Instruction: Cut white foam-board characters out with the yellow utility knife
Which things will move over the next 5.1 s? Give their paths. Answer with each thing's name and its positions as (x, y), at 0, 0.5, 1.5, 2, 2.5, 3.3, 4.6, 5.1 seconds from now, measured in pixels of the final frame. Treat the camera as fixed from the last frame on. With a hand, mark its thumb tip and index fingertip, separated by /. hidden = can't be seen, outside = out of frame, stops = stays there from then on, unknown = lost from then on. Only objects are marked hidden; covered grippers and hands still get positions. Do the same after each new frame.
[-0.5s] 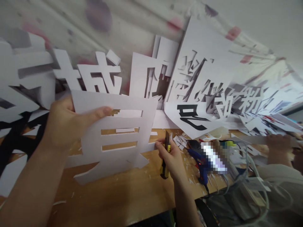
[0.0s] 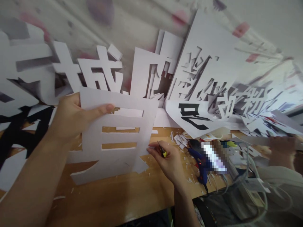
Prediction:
white foam-board character 具: (117, 136) (118, 137) (121, 134) (120, 131) (119, 131) (119, 137) (119, 138) (104, 113)
yellow utility knife: (163, 151) (169, 147) (129, 152) (138, 160) (124, 167) (129, 179) (130, 184) (126, 185)
left hand: (114, 106)/(104, 96) (113, 103)/(109, 99) (120, 103)/(117, 101) (106, 94)/(108, 99) (112, 100)/(114, 83) (118, 106)/(121, 83) (121, 107)/(129, 84) (110, 127)/(108, 85)
right hand: (149, 148)/(148, 148) (154, 143)/(157, 148) (114, 149)/(115, 150) (122, 154)/(121, 157) (117, 162)/(104, 157) (118, 170)/(107, 164) (116, 172)/(109, 172) (112, 205)/(120, 178)

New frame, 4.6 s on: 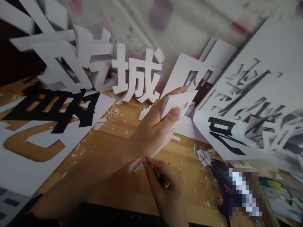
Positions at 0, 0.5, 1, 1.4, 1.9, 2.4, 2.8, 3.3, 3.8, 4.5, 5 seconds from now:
white foam-board character 具: (167, 134) (159, 108) (161, 104) (157, 129) (150, 127) (151, 135) (152, 135) (151, 133) (152, 135) (150, 135) (146, 132)
yellow utility knife: (162, 179) (159, 178) (157, 205) (191, 155) (191, 176) (183, 179) (185, 187) (182, 182) (181, 172) (181, 177) (172, 172)
left hand: (181, 107)/(190, 87) (160, 122)/(171, 85) (161, 125)/(174, 77) (181, 122)/(183, 102) (161, 104)/(147, 112) (148, 107)/(141, 111) (151, 109)/(144, 111) (152, 108)/(145, 111) (155, 108)/(147, 113) (154, 109)/(146, 113) (149, 103)/(142, 108)
right hand: (148, 164)/(144, 160) (150, 191)/(150, 170) (126, 226)/(144, 165) (169, 143)/(164, 141) (182, 126)/(177, 133) (177, 121)/(177, 130) (179, 122)/(178, 130) (173, 124)/(176, 130) (173, 128)/(169, 130) (171, 128)/(168, 131) (162, 130)/(156, 132)

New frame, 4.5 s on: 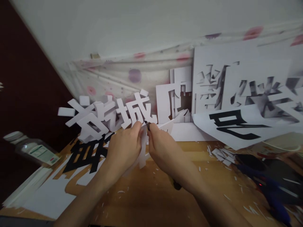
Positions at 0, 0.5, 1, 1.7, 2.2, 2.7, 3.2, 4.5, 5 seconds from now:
white foam-board character 具: (144, 146) (142, 146) (141, 146) (141, 147) (141, 144) (138, 144) (153, 133) (161, 162) (161, 162)
yellow utility knife: (167, 165) (165, 167) (162, 165) (163, 176) (163, 149) (155, 136) (193, 161) (203, 169) (204, 165)
left hand: (139, 131)/(138, 134) (136, 128)/(135, 133) (135, 129)/(134, 133) (135, 129)/(134, 134) (132, 127)/(130, 132) (131, 128)/(127, 133) (129, 127)/(126, 131) unknown
right hand: (152, 137)/(149, 140) (150, 141)/(147, 143) (148, 141)/(145, 143) (147, 142)/(143, 144) (149, 132)/(146, 131) (145, 134)/(145, 138) (176, 145)/(181, 143) (194, 151)/(195, 150) (198, 158)/(197, 153)

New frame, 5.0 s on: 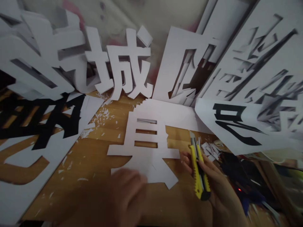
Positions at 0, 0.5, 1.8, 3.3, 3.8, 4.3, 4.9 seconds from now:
white foam-board character 具: (145, 150) (146, 151) (163, 162) (164, 159) (162, 159) stops
yellow utility knife: (199, 168) (233, 179) (220, 221) hidden hidden (194, 200) (192, 196)
left hand: (133, 190)/(142, 179) (114, 153)/(118, 144) (172, 150)/(176, 144) (184, 144)/(184, 145) (189, 146)/(185, 143) (188, 143)/(183, 146) (187, 142)/(184, 145)
right hand: (195, 160)/(192, 148) (245, 185)/(222, 180) (189, 183)/(195, 190) unknown

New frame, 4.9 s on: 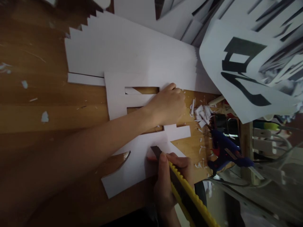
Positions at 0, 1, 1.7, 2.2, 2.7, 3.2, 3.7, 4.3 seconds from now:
yellow utility knife: (185, 192) (176, 193) (172, 196) (163, 183) (155, 170) (154, 175) (154, 179) (151, 186)
right hand: (161, 154)/(166, 161) (155, 158)/(159, 163) (157, 166)/(165, 159) unknown

